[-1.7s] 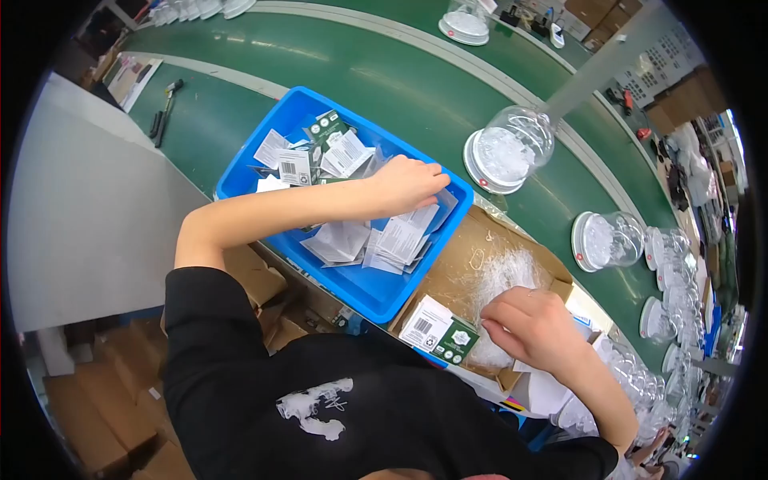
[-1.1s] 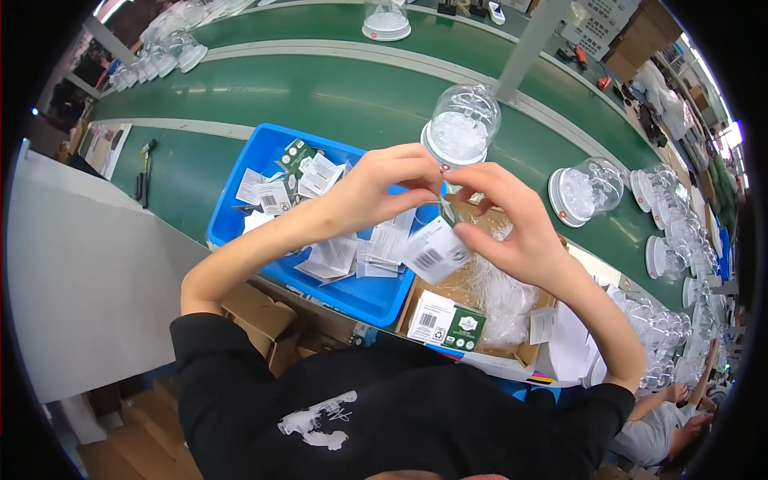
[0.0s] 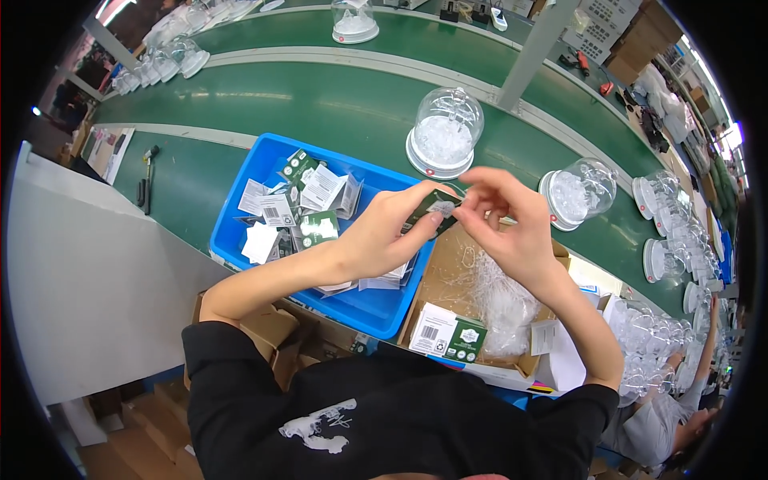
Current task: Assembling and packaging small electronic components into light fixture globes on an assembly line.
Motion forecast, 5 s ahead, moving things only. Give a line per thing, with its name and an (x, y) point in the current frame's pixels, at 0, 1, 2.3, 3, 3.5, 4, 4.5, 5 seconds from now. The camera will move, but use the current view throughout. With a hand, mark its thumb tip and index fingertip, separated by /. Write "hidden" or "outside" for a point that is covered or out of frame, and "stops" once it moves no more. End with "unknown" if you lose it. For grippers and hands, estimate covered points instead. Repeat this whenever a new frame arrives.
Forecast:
clear dome globe with white base: (444, 132) (444, 132) (444, 132) (451, 39) (466, 31) (452, 39) stops
green and white folded hang tag: (434, 212) (421, 92) hidden hidden hidden hidden hidden hidden
green and white folded hang tag: hidden hidden hidden hidden hidden hidden (391, 271) (394, 232)
left hand: (439, 222)/(455, 193) (430, 86)/(426, 84) (417, 90)/(421, 83) (436, 11)/(433, 4) (462, 18)/(458, 4) (431, 161)/(426, 152) (408, 265)/(409, 255) (383, 220)/(388, 207)
right hand: (462, 215)/(462, 184) (448, 92)/(450, 95) (424, 89)/(427, 89) (507, 256)/(514, 250) (558, 270)/(561, 263) (552, 288)/(554, 281) (492, 334)/(494, 327) (485, 336)/(489, 328)

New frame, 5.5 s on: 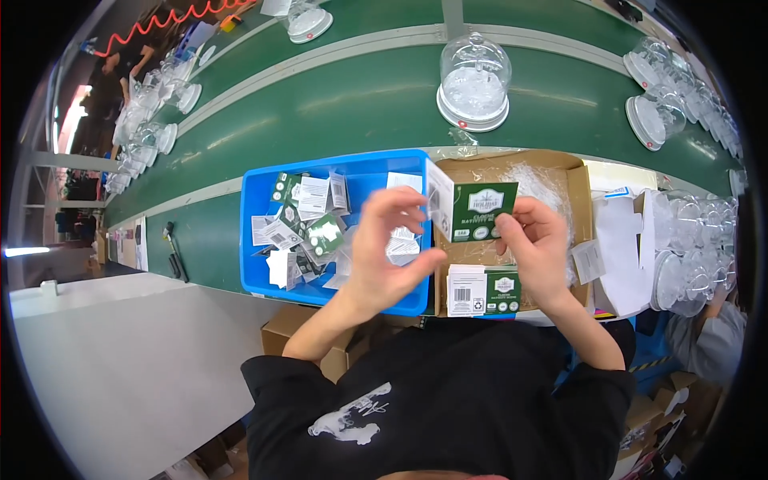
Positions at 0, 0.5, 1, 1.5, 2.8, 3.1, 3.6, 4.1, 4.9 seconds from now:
green and white folded hang tag: (473, 209) (436, 254) (444, 232) (473, 247) (398, 102) (386, 93) (390, 96) (385, 101) (366, 92)
left hand: (446, 257)/(417, 196) (424, 216)/(428, 189) (448, 237)/(435, 186) (467, 259)/(466, 196) (407, 70)/(403, 64) (405, 66)/(399, 55) (401, 67)/(402, 63) (397, 70)/(398, 65) (372, 70)/(371, 60)
right hand: (493, 223)/(490, 213) (459, 249)/(465, 250) (477, 229)/(485, 205) (481, 242)/(475, 234) (425, 57)/(423, 60) (425, 53)/(423, 57) (420, 49)/(416, 54) (418, 58)/(418, 76) (390, 53)/(387, 61)

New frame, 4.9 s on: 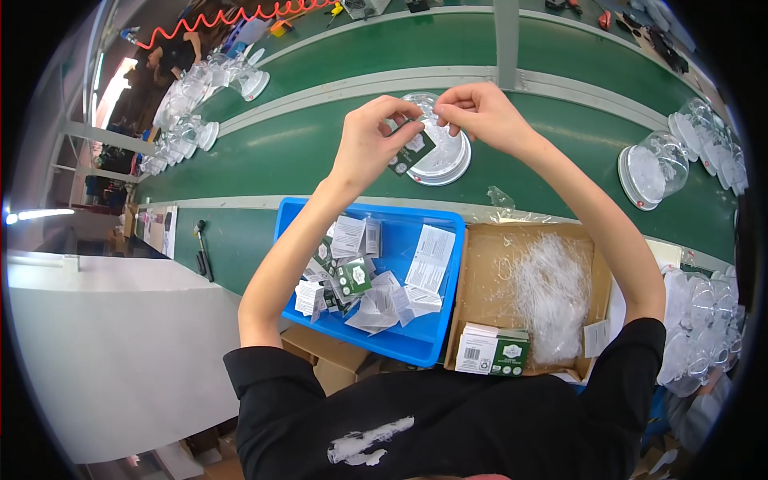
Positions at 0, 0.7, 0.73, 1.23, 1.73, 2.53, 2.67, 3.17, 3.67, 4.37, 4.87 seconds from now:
clear dome globe with white base: (437, 144) (437, 144) (437, 144) (437, 144) (437, 144) (437, 144) (437, 144) (437, 144) (373, 140) (430, 30) (343, 43)
green and white folded hang tag: (410, 148) (398, 133) (397, 134) (387, 135) (382, 136) (360, 147) (362, 144) (352, 135) (341, 142) (378, 22) hidden
left hand: (419, 126)/(419, 114) (389, 115)/(384, 106) (389, 115)/(383, 106) (378, 116)/(374, 108) (372, 118)/(366, 106) (371, 116)/(366, 101) (376, 108)/(375, 101) (363, 106)/(360, 105) (353, 109)/(351, 99) (413, 13)/(417, 2) (467, 95)/(469, 83)
right hand: (439, 109)/(435, 115) (408, 94)/(408, 100) (407, 94)/(407, 101) (398, 100)/(398, 105) (389, 101)/(392, 99) (380, 109)/(386, 105) (385, 108)/(391, 106) (372, 104)/(377, 102) (432, 171)/(432, 167) (582, 358)/(584, 352) (570, 369)/(571, 363)

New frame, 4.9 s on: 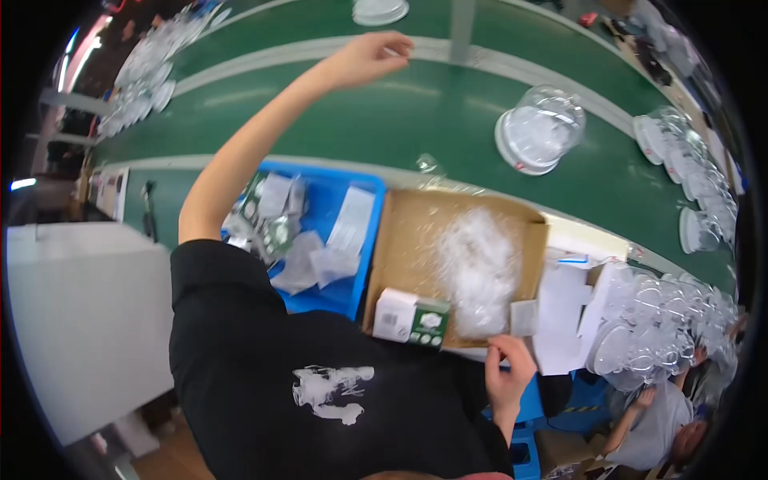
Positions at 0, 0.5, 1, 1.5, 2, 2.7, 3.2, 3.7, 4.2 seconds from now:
green and white folded hang tag: (352, 218) (354, 212) (332, 201) (473, 277) (406, 280) (391, 296) (394, 284) (408, 291) (420, 313)
left hand: (396, 65)/(401, 54) (337, 251)/(355, 226) (325, 206)/(336, 189) (412, 276)/(413, 237) (415, 298)/(417, 282) (406, 307)/(407, 234) (398, 286)/(414, 265) (409, 289)/(424, 271) (440, 292)/(443, 289)
right hand: (490, 345)/(490, 339) (441, 349)/(440, 344) (443, 356)/(442, 352) (469, 298)/(472, 291) (424, 294)/(427, 300) (409, 289)/(413, 266) (432, 284)/(433, 271) (434, 283)/(432, 270) (451, 288)/(449, 282)

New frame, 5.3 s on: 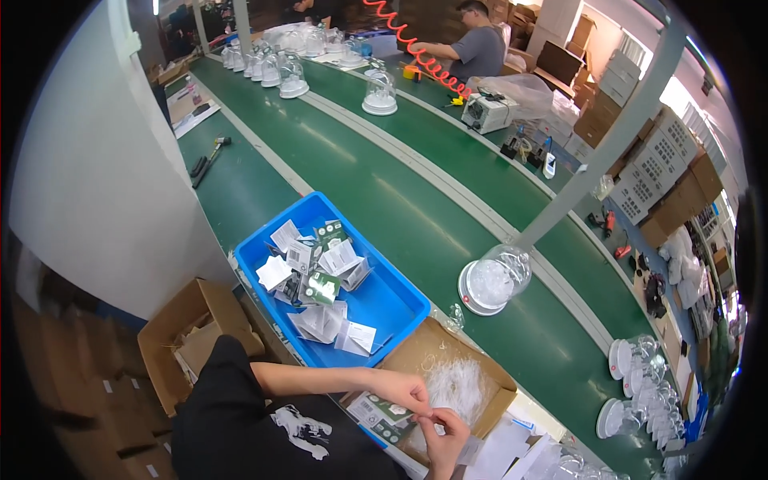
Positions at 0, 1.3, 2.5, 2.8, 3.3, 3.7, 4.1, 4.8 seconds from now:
green and white folded hang tag: (391, 409) (405, 415) (467, 239) (470, 235) (461, 231) (456, 217) (447, 215) (445, 215)
left hand: (431, 415)/(413, 422) (425, 406)/(429, 402) (477, 227)/(482, 215) (479, 223)/(482, 213) (473, 222)/(479, 209) (470, 210)/(471, 198) (464, 207)/(461, 205) (469, 205)/(471, 197)
right hand: (423, 417)/(428, 413) (440, 399)/(441, 397) (502, 229)/(504, 230) (499, 223)/(501, 225) (491, 227)/(493, 229) (483, 217)/(487, 219) (478, 216)/(482, 219) (476, 209)/(480, 211)

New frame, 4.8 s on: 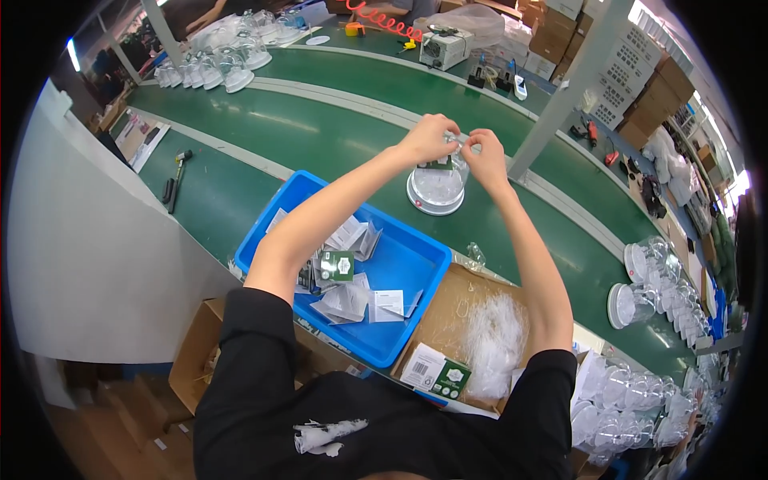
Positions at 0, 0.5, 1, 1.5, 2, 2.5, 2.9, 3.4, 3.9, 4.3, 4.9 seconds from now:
clear dome globe with white base: (438, 180) (438, 180) (446, 171) (456, 122) (465, 100) (426, 82) stops
green and white folded hang tag: (437, 161) (433, 161) (435, 127) (435, 105) (456, 77) (498, 84) (498, 84) (498, 84) (498, 84) (498, 84) hidden
green and white folded hang tag: (414, 304) (414, 304) (414, 304) (414, 304) (414, 304) (414, 304) (414, 304) (414, 304) (461, 346) (510, 357) (529, 375)
left hand: (455, 144)/(454, 136) (451, 147)/(445, 144) (426, 144)/(428, 136) (441, 87)/(440, 85) (462, 85)/(466, 74) (496, 204)/(507, 189) (387, 318)/(398, 304) (385, 307)/(391, 300) (458, 349)/(482, 339) (522, 384)/(536, 350) (544, 396)/(558, 377)
right hand: (462, 147)/(466, 148) (453, 148)/(458, 146) (470, 190)/(473, 187) (518, 372)/(518, 372) (513, 367)/(514, 356) (550, 376)/(553, 371) (608, 342)/(625, 327) (563, 355)/(565, 343) (487, 350)/(494, 336) (538, 374)/(528, 378) (555, 376)/(557, 372)

